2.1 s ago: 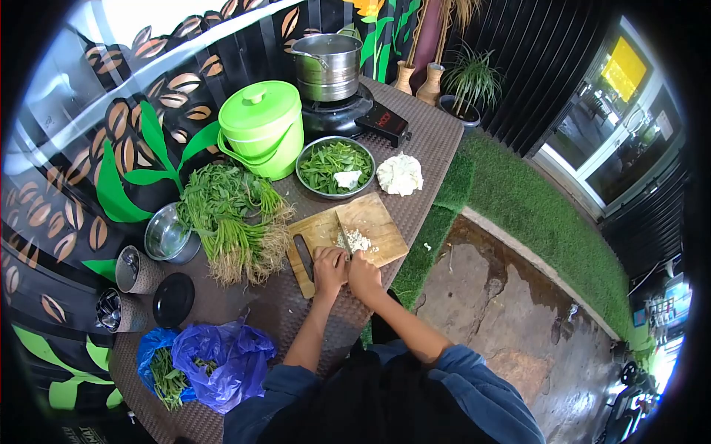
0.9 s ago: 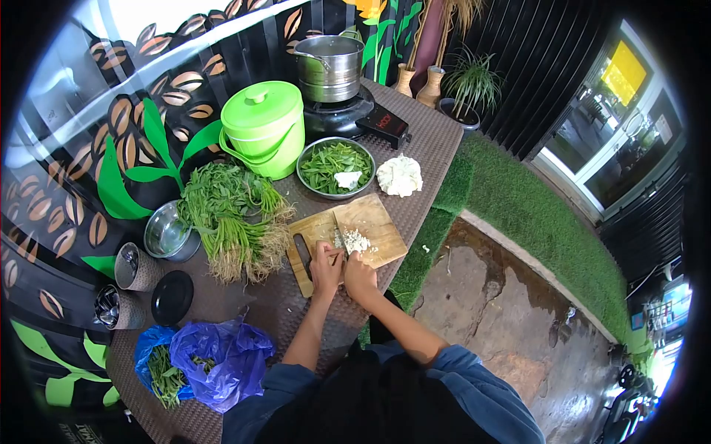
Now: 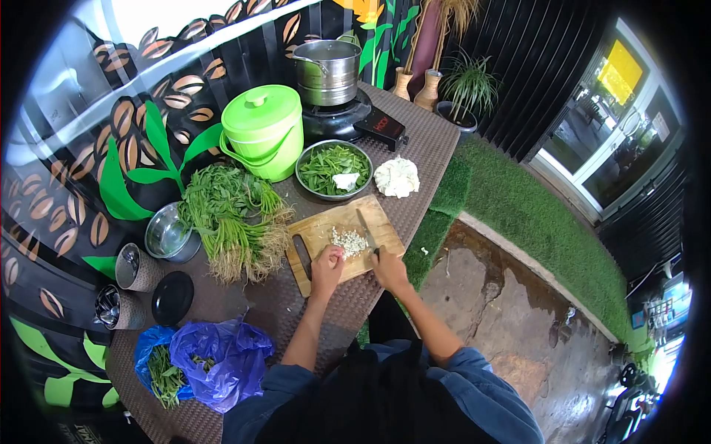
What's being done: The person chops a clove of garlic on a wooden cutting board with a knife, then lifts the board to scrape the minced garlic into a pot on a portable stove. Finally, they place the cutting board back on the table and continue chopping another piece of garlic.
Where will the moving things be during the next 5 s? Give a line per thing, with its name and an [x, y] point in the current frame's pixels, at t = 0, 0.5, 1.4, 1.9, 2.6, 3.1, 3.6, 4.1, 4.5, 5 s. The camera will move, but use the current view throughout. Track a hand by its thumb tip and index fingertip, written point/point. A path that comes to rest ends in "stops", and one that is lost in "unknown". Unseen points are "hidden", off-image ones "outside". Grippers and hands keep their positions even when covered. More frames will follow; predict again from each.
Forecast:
kitchen knife with black handle: [370, 238] [358, 241] [358, 236] [355, 235] [356, 236] [353, 242] [348, 240] [350, 237] [375, 241] [354, 242]
right hand: [373, 251]/[381, 253] [357, 257]/[370, 255] [359, 251]/[371, 247] [356, 253]/[368, 249] [354, 252]/[368, 248] [351, 262]/[364, 256] [346, 264]/[360, 259] [354, 255]/[364, 251] [382, 257]/[390, 257] [354, 261]/[366, 261]

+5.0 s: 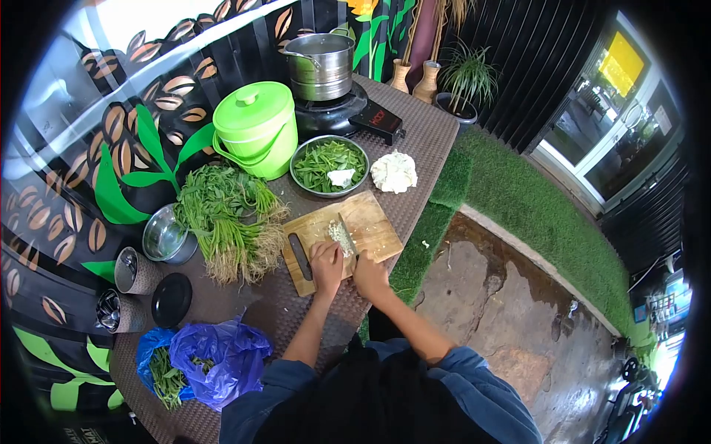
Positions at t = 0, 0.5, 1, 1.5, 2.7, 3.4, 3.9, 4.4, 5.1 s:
kitchen knife with black handle: [350, 240] [344, 239] [347, 235] [342, 241] [360, 229] [349, 236] [346, 237] [349, 244] [342, 239]
left hand: [339, 246]/[338, 241] [338, 248]/[337, 244] [338, 254]/[340, 245] [339, 250]/[338, 245] [323, 247]/[318, 229] [336, 248]/[338, 236] [339, 247]/[337, 237] [336, 243]/[335, 235] [334, 249]/[335, 243]
right hand: [350, 260]/[363, 259] [346, 261]/[358, 257] [345, 255]/[359, 251] [342, 258]/[356, 259] [378, 231]/[381, 225] [354, 246]/[364, 244] [356, 259]/[361, 249] [353, 259]/[360, 255] [348, 256]/[359, 253]

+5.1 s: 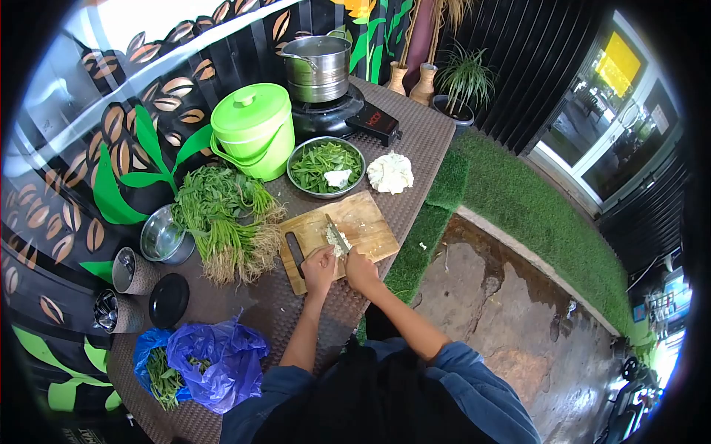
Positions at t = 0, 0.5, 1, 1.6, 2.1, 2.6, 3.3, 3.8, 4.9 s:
right hand: [344, 256]/[355, 253] [342, 260]/[352, 258] [360, 258]/[368, 254] [352, 253]/[361, 251] [360, 248]/[366, 245] [349, 260]/[358, 256] [344, 257]/[354, 253] [344, 260]/[354, 255] [337, 258]/[348, 255]

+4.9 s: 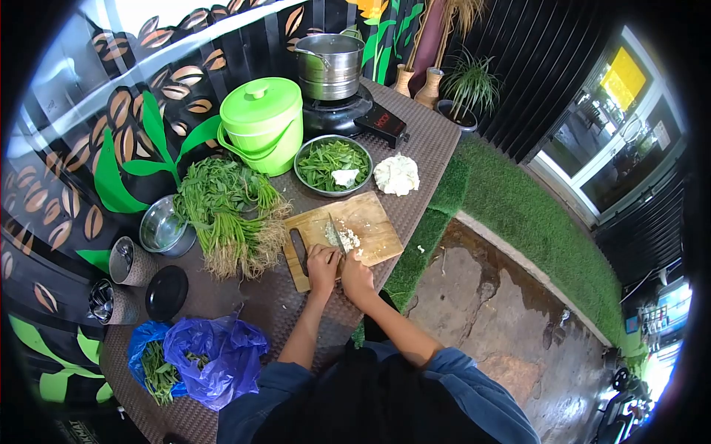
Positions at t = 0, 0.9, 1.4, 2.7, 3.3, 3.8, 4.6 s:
kitchen knife with black handle: [339, 241] [339, 242] [336, 239] [346, 242] [344, 240] [340, 243] [365, 223]
right hand: [342, 257]/[353, 255] [341, 257]/[352, 257] [337, 255]/[350, 254] [348, 259]/[357, 260] [347, 257]/[355, 254] [341, 260]/[351, 259] [375, 228]/[381, 224]

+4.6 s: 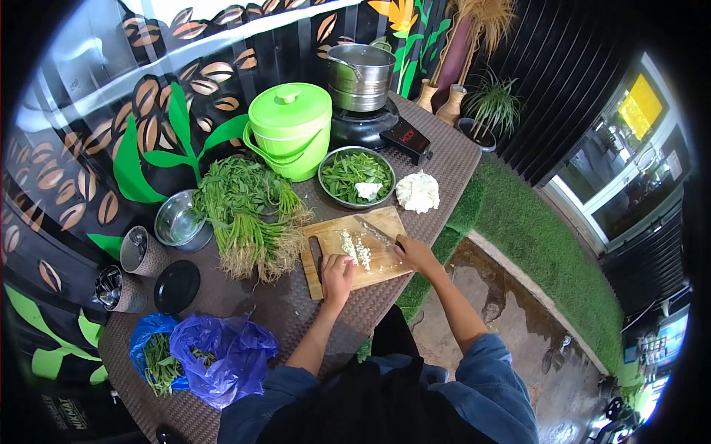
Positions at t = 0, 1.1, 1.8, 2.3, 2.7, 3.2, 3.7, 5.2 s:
kitchen knife with black handle: [384, 238] [369, 252] [363, 252] [366, 250] [366, 253] [362, 254] [362, 248] [359, 249]
right hand: [394, 243]/[399, 240] [375, 269]/[383, 264] [367, 281]/[374, 273] [372, 268]/[379, 263] [372, 272]/[376, 265] [369, 274]/[374, 272] [365, 269]/[374, 263] [366, 270]/[371, 265]

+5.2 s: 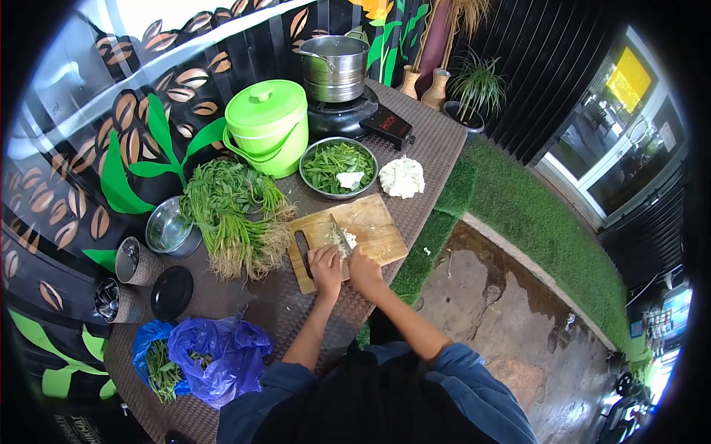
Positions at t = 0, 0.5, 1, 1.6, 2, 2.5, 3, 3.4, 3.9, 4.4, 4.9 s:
kitchen knife with black handle: [344, 240] [356, 240] [361, 247] [369, 257] [374, 259] [380, 269] [374, 265] [374, 262] [375, 267] [378, 262] [372, 254]
right hand: [353, 260]/[359, 255] [369, 255]/[371, 245] [366, 251]/[368, 260] [380, 248]/[381, 272] [382, 250]/[383, 272] [386, 261]/[390, 281] [380, 265]/[384, 278] [378, 265]/[380, 276] [379, 266]/[384, 279] [387, 265]/[388, 275] [379, 265]/[390, 262]

